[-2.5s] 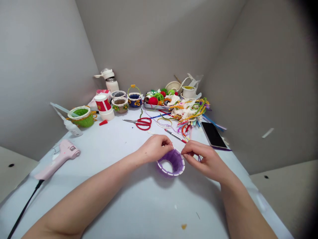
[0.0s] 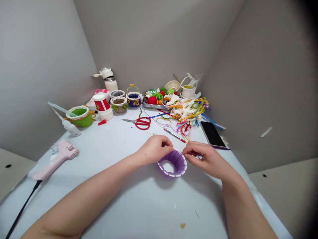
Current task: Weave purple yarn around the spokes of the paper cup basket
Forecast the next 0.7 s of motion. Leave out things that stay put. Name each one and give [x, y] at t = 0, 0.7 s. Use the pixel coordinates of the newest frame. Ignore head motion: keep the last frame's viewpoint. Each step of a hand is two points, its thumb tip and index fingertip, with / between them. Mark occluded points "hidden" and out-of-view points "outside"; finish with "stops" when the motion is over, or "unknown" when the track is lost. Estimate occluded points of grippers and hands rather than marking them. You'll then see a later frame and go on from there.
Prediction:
left hand: [173, 149]/[172, 151] [174, 143]/[172, 144]
right hand: [186, 155]/[183, 158] [187, 154]/[178, 150]

